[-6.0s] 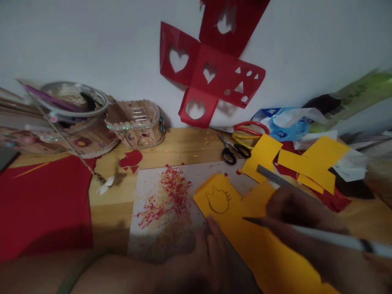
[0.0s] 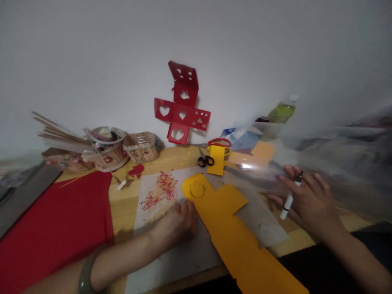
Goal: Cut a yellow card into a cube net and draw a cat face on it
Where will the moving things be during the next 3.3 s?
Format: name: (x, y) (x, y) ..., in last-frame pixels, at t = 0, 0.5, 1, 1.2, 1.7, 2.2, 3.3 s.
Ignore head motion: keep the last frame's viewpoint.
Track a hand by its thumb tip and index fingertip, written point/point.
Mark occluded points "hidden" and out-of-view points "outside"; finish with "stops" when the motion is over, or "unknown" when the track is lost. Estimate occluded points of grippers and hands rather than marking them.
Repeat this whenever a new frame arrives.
yellow card cube net: (228, 229) (221, 225) (219, 223) (218, 220) (222, 228) stops
white marker pen: (290, 198) (285, 209) (280, 220) (262, 215) (248, 210) (264, 184) (266, 201)
clear plastic sheet: (312, 167) (298, 171) (285, 174) (282, 175) (283, 166) (287, 167) (287, 167)
left hand: (188, 216)/(189, 213) (188, 219)/(193, 206) (196, 229)/(204, 221) (193, 214)/(200, 207) (228, 222)/(228, 200) (226, 208)/(215, 175) (229, 214)/(224, 216)

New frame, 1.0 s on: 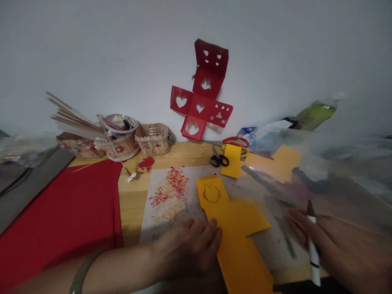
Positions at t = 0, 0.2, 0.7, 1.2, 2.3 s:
yellow card cube net: (236, 233) (234, 230) (241, 241) stops
white marker pen: (313, 243) (290, 234) (276, 226) (303, 200) (302, 220)
clear plastic sheet: (322, 188) (320, 190) (329, 180) (336, 183) (336, 183)
left hand: (210, 237)/(218, 229) (207, 220)/(214, 212) (249, 237)/(248, 209) (248, 220)/(234, 178) (251, 227)/(243, 227)
right hand: (298, 226)/(288, 216) (286, 224)/(268, 212) (273, 208)/(260, 197) (274, 203)/(275, 207) (271, 206)/(271, 221)

